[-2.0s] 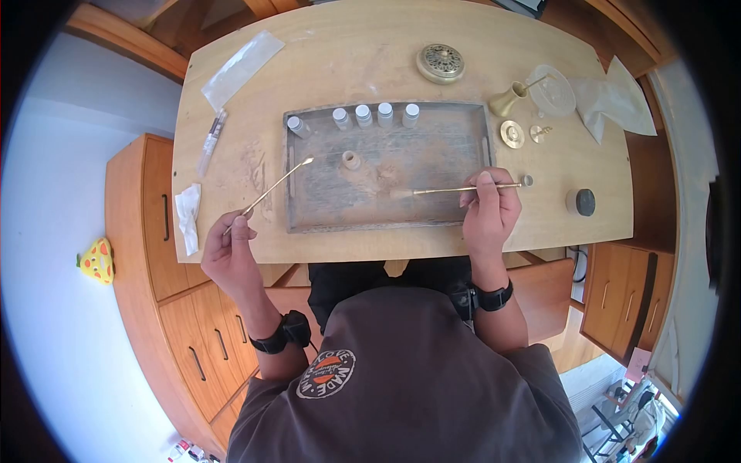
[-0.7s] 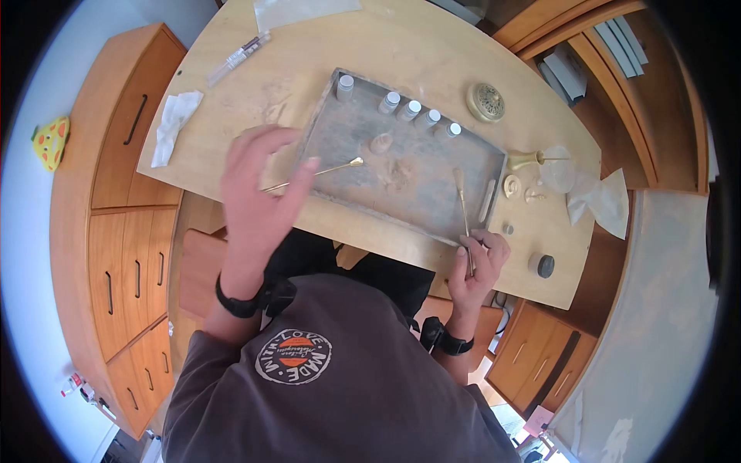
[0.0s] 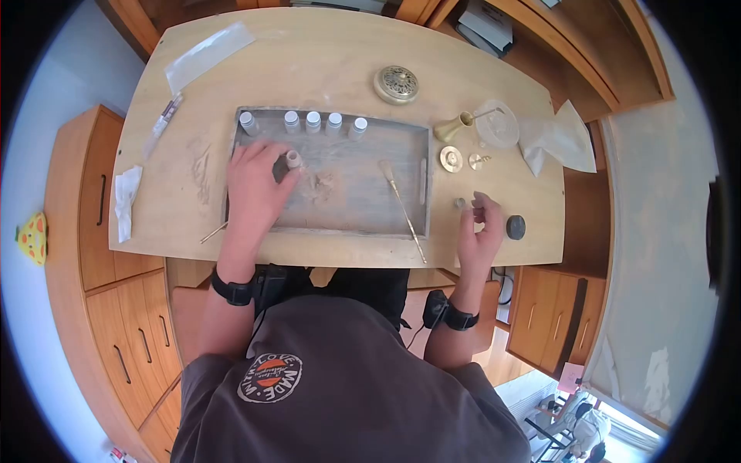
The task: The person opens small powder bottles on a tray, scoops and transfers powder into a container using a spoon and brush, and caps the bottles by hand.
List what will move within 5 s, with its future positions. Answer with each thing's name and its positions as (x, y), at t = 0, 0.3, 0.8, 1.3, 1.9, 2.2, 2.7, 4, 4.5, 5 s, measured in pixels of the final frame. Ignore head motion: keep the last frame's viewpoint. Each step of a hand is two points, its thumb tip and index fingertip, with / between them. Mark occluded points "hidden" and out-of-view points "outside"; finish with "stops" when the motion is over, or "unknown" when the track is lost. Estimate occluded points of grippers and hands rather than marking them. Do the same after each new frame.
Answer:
small glass bottle: (293, 161) (290, 170) (294, 175) (296, 178) (302, 181) (300, 186) (303, 186) (302, 196) (296, 152) (257, 126)
silver bottle cap: (460, 204) (465, 201) (474, 195) (352, 180) (315, 178) (302, 184) (308, 182) (310, 194) (309, 148) (263, 115)
left hand: (296, 173)/(288, 154) (291, 177)/(285, 161) (291, 186)/(288, 168) (296, 188)/(291, 168) (295, 195)/(295, 170) (298, 197)/(297, 176) (300, 197)/(298, 178) (301, 202)/(301, 183) (295, 188)/(286, 170) (295, 189)/(290, 185)
right hand: (466, 210)/(474, 196) (457, 202)/(466, 186) (470, 195)/(478, 185) (354, 191)/(367, 165) (317, 189)/(315, 158) (309, 192)/(306, 174) (307, 186)/(317, 176) (315, 191)/(319, 181) (315, 162)/(318, 144) (274, 119)/(268, 107)

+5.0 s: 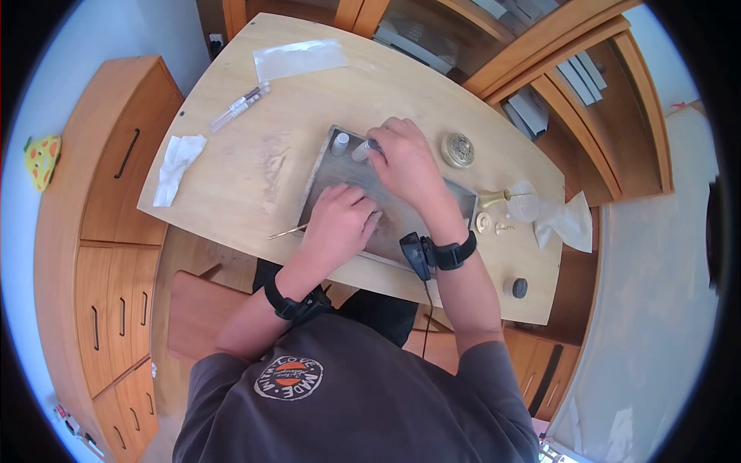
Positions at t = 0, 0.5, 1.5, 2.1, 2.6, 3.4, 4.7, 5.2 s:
small glass bottle: hidden hidden (376, 188) (371, 204) (370, 205) (373, 210) (371, 200) (372, 198)
silver bottle cap: hidden hidden hidden (383, 202) (384, 202) (387, 208) (479, 255) (481, 256)
left hand: (373, 217)/(371, 212) (373, 216)/(369, 213) (372, 210)/(358, 181) (371, 212)/(371, 195) (371, 213)/(371, 196) (375, 216)/(375, 198) (371, 207)/(371, 191) (369, 206)/(372, 189)
right hand: (375, 151)/(374, 138) (364, 151)/(362, 139) (387, 186)/(401, 179) (379, 205)/(394, 202) (381, 211)/(389, 199) (395, 216)/(392, 200) (470, 257)/(477, 251) (474, 262)/(483, 249)

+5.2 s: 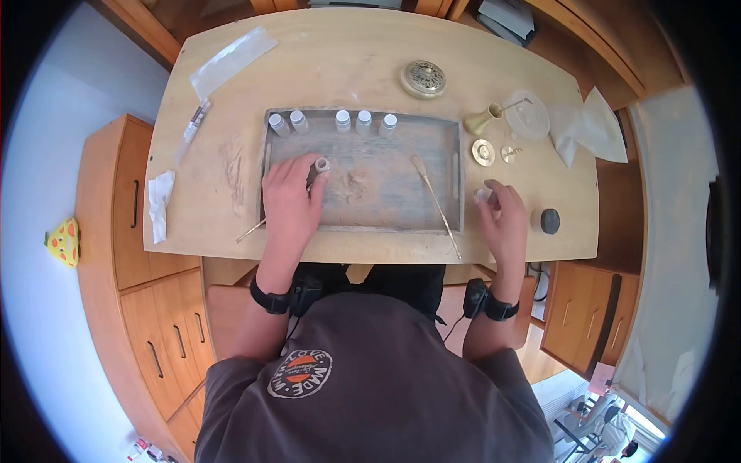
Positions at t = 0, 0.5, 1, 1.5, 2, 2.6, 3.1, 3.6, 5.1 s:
long brass spoon: (259, 225) (259, 225) (259, 225) (259, 225) (259, 225) (259, 225) (259, 225) (259, 225) (280, 219)
brass-handled brush: (438, 206) (438, 206) (438, 206) (452, 200) (469, 190) (453, 179) (449, 180) (444, 181) (438, 197)
left hand: (323, 177)/(318, 159) (323, 181)/(318, 163) (323, 181)/(317, 164) (328, 179)/(312, 158) (328, 178)/(311, 157) (328, 178)/(313, 158) (324, 178)/(312, 154) (285, 184)/(263, 160) (258, 221)/(255, 220)
right hand: (479, 202)/(486, 185) (466, 241)/(450, 204) (446, 244)/(443, 219) (459, 222)/(460, 206) (483, 201)/(479, 197) (475, 189)/(462, 181) (478, 182)/(464, 181) (468, 180)/(457, 182) (461, 190)/(452, 191)

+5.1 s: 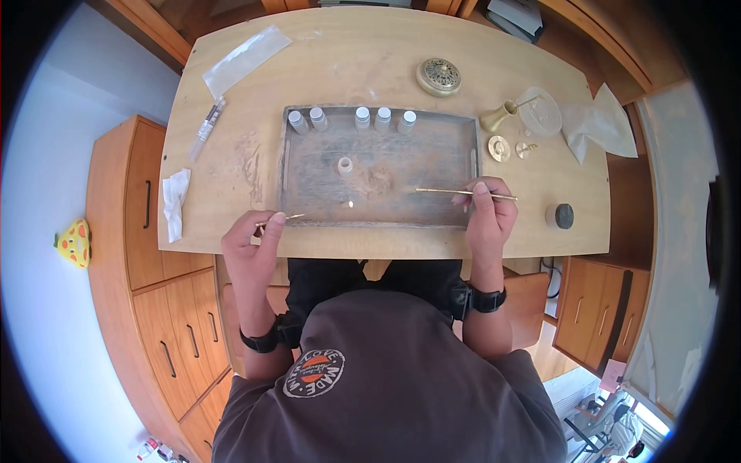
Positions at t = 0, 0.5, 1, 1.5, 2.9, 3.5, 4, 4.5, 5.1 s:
long brass spoon: (301, 215) (325, 201) (334, 195) (340, 195) (295, 184) stops
left hand: (280, 217)/(276, 216) (308, 199)/(303, 205) (316, 195)/(310, 198) (322, 197)/(317, 200) (260, 191)/(262, 196) (261, 187)/(262, 188) stops
right hand: (481, 185)/(471, 186) (479, 185)/(470, 188) (461, 186)/(453, 188) (454, 192)/(447, 194) stops

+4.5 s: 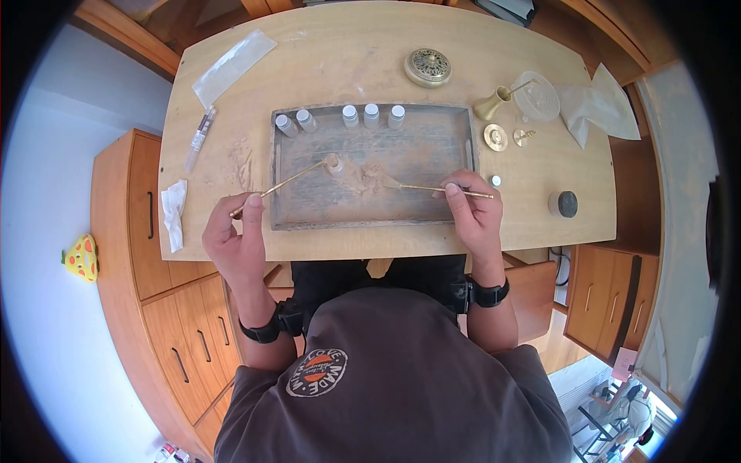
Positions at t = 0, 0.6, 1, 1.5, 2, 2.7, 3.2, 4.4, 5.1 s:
long brass spoon: (284, 183) (284, 183) (303, 201) (306, 200) (325, 198) (329, 196) (297, 192) (286, 187) (305, 210)
left hand: (253, 196)/(254, 196) (251, 198)/(254, 198) (275, 209)/(271, 211) (288, 205)/(284, 207) (307, 202)/(302, 204) (303, 202)/(301, 205) (262, 202)/(265, 204) (256, 202)/(254, 200) (281, 212)/(275, 215)

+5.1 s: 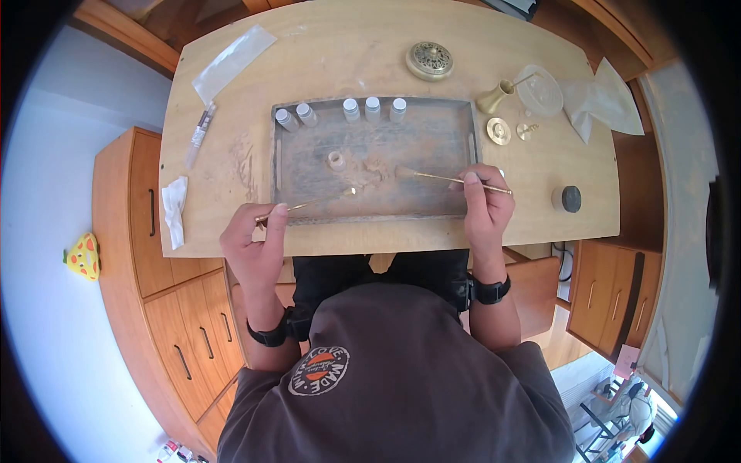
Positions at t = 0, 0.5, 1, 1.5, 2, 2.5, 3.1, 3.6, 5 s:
long brass spoon: (306, 205) (327, 198) (339, 195) (340, 193) (333, 192) (304, 187) (283, 180) (283, 179) (331, 194)
brass-handled brush: (454, 179) (445, 186) (443, 189) (442, 190) (450, 184) (449, 184) (449, 184) (449, 184) (439, 184)
left hand: (281, 207)/(276, 210) (304, 201)/(298, 204) (318, 198)/(312, 202) (319, 196)/(315, 200) (310, 197)/(308, 201) (270, 195)/(273, 198) (248, 191)/(252, 194) (251, 193)/(252, 192) (310, 200)/(305, 203)
right hand: (469, 176)/(461, 180) (454, 181)/(450, 184) (450, 183)/(446, 190) (450, 185)/(446, 190) (462, 180)/(455, 186) (462, 178)/(456, 182) (460, 178)/(455, 184) (460, 178)/(455, 184) (446, 182)/(442, 185)

